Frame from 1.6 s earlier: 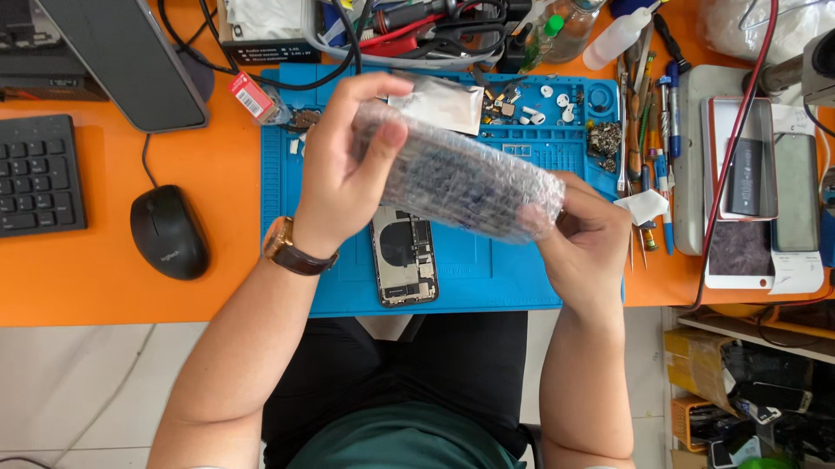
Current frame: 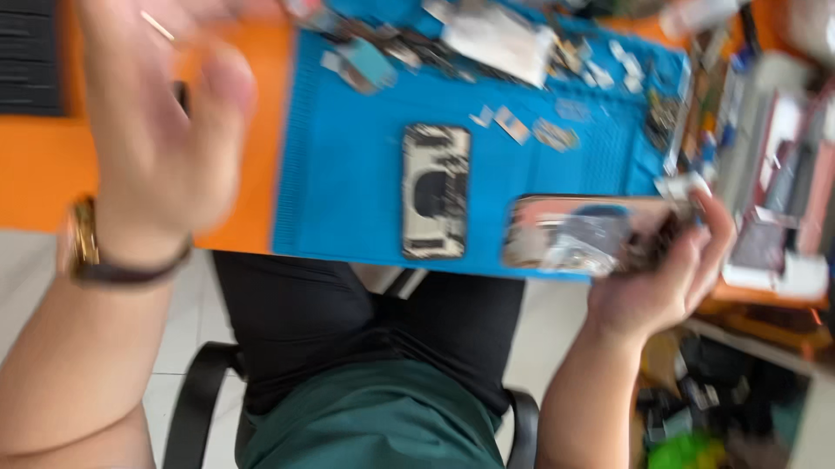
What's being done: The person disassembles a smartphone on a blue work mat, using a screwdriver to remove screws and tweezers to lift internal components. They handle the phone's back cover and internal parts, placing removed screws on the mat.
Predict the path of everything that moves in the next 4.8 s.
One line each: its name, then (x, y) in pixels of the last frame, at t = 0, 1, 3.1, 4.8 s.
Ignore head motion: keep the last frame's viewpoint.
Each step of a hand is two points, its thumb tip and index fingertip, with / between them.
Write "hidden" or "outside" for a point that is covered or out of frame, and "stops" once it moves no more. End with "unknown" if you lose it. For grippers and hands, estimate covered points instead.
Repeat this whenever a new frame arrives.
gold phone back housing: (600, 234) (271, 120) (293, 154) (538, 255)
small clear bag of parts: (584, 244) (298, 157) hidden hidden
left hand: (307, 133)/outside (218, 138)/(310, 94) (213, 140)/(337, 140) (388, 228)/(511, 176)
right hand: (703, 239)/(698, 201) (594, 236)/(603, 248) (760, 207)/(764, 220) (598, 225)/(596, 203)

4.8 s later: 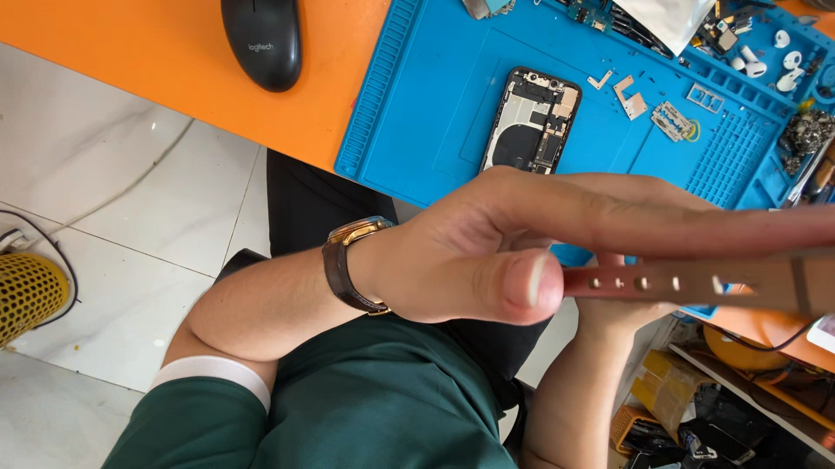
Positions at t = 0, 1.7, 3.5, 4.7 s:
gold phone back housing: (705, 278) (635, 126) (447, 75) (460, 123)
small clear bag of parts: hidden (715, 232) (695, 236) (695, 236)
perforated metal tweezers: hidden hidden (746, 299) (443, 270)
left hand: (525, 189)/(666, 170) (498, 105)/(621, 138) (392, 75)/(491, 69) (396, 158)/(491, 105)
right hand: (694, 258)/(704, 233) (637, 241)/(650, 209) (742, 306)/(694, 300) (432, 209)/(420, 215)

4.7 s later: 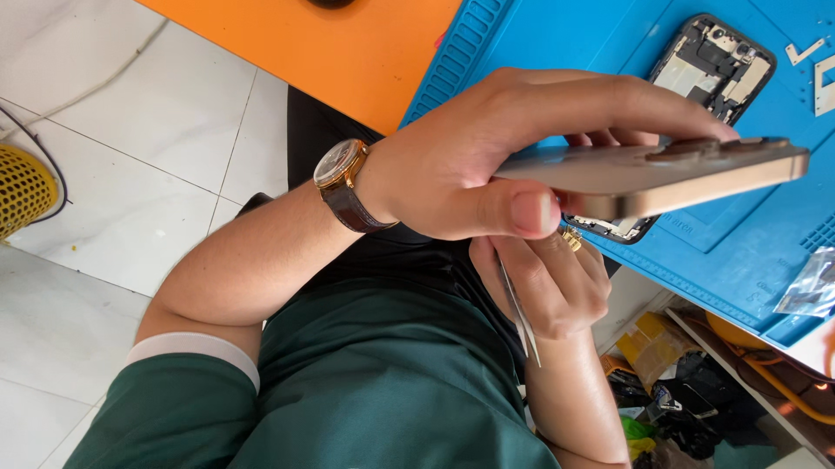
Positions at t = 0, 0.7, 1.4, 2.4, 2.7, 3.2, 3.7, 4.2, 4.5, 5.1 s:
gold phone back housing: (652, 173) (647, 184) (641, 180) (637, 171) (628, 169) (638, 171) (631, 177) stops
perforated metal tweezers: (518, 306) (516, 302) (516, 302) (509, 295) (507, 292) (517, 293) (514, 297) (526, 294) (536, 297) (545, 290)
left hand: (533, 217)/(697, 137) (530, 235)/(695, 156) (510, 218)/(694, 144) (513, 208)/(696, 144) (502, 208)/(693, 148) (521, 212)/(696, 141) (511, 222)/(694, 152) (522, 220)/(698, 151) (517, 220)/(698, 154) (525, 223)/(696, 161)
right hand: (512, 220)/(496, 227) (496, 213)/(501, 214) (499, 213)/(502, 221) (509, 215)/(498, 245) (508, 211)/(501, 238) (511, 201)/(501, 224) (493, 202)/(494, 226) (508, 204)/(510, 227) (521, 208)/(528, 228) (528, 198)/(530, 216)

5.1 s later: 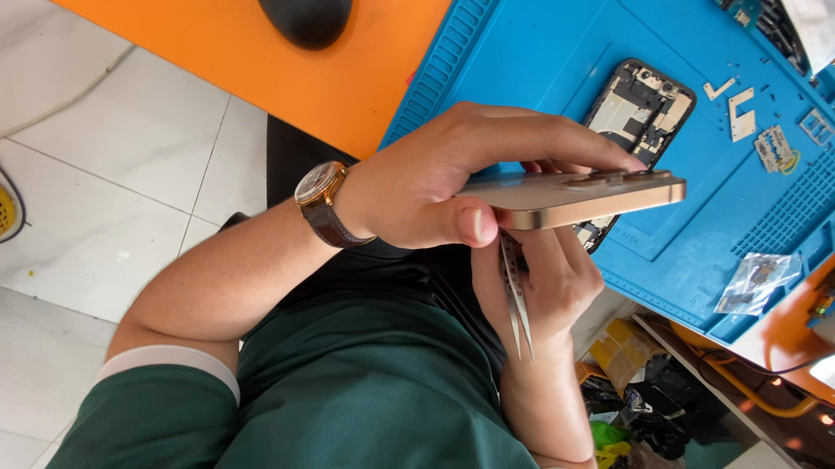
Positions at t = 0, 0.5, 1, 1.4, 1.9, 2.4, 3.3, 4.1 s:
gold phone back housing: (574, 195) (575, 188) (588, 194) (524, 66) (653, 100) (545, 48) (559, 63) (559, 63)
perforated metal tweezers: (514, 294) (490, 300) (600, 391) outside outside outside outside outside
left hand: (485, 231)/(626, 177) (478, 224)/(627, 169) (541, 386)/(685, 38) (550, 142)/(686, 14) (728, 80)/(645, 55) outside (523, 263)/(540, 188) (544, 262)/(570, 179)
right hand: (494, 210)/(497, 226) (487, 221)/(471, 244) (602, 298)/(588, 315) outside/(833, 333) outside outside outside outside

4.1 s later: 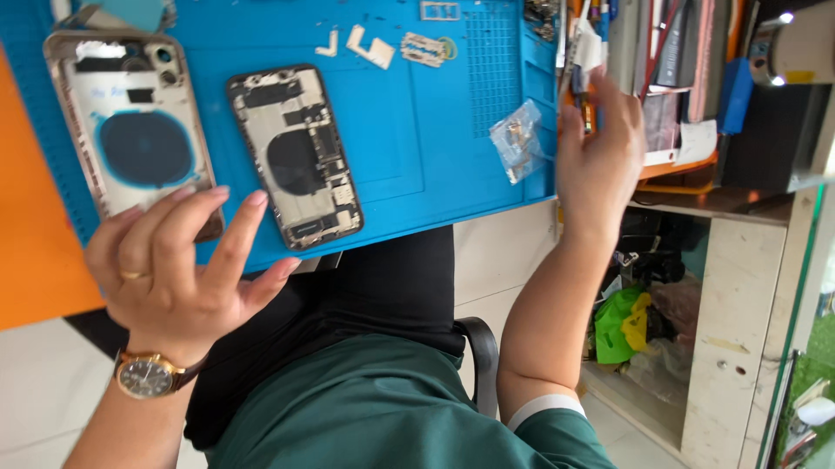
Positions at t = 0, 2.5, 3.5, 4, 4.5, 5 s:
gold phone back housing: (137, 137) (137, 137) (137, 137) (123, 142) (201, 118) outside
yellow precision screwdriver: (587, 111) hidden (444, 213) (438, 202) stops
opened black phone with exposed internals: (295, 156) (295, 156) (368, 151) (359, 143) stops
left hand: (294, 274)/(258, 201) (247, 218)/(254, 174) (387, 245)/(312, 157) (186, 197)/(95, 100) (243, 209)/(132, 41) (308, 7)/outside
right hand: (576, 117)/(594, 81) (576, 159)/(595, 188) (431, 208)/(416, 172) (425, 201)/(412, 168) stops

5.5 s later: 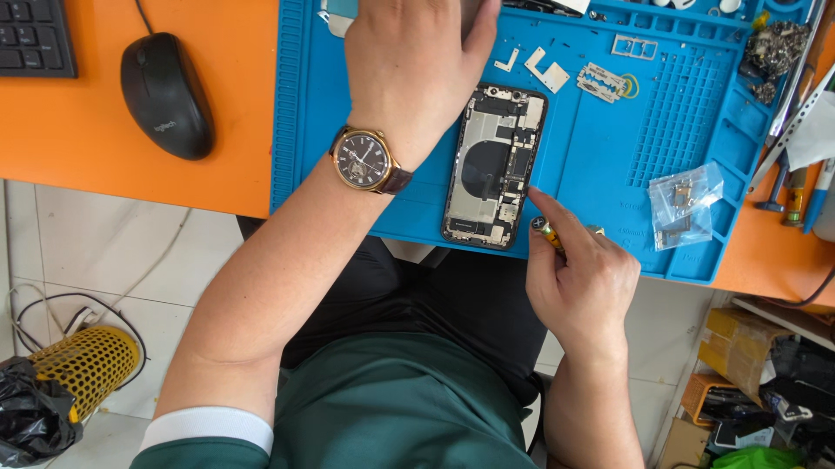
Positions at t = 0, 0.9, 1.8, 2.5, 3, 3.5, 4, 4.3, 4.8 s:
gold phone back housing: (470, 16) (433, 67) (433, 67) (433, 67) (433, 67) (433, 67) (433, 67) hidden hidden
yellow precision screwdriver: (549, 236) (542, 235) (493, 245) (463, 220) hidden hidden hidden (483, 234) (469, 225)
left hand: (498, 4)/outside (460, 251)/(436, 186) (427, 199)/(447, 173) (425, 191)/(437, 164) (425, 191)/(434, 162) (416, 187)/(432, 160) (407, 196)/(433, 178) stops
right hand: (544, 234)/(537, 199) (529, 227)/(530, 189) (474, 240)/(482, 231) (438, 235)/(452, 234) (450, 233)/(423, 215) (444, 228)/(440, 220) (452, 235)/(435, 227) (454, 235)/(434, 222) (447, 227)/(446, 224)

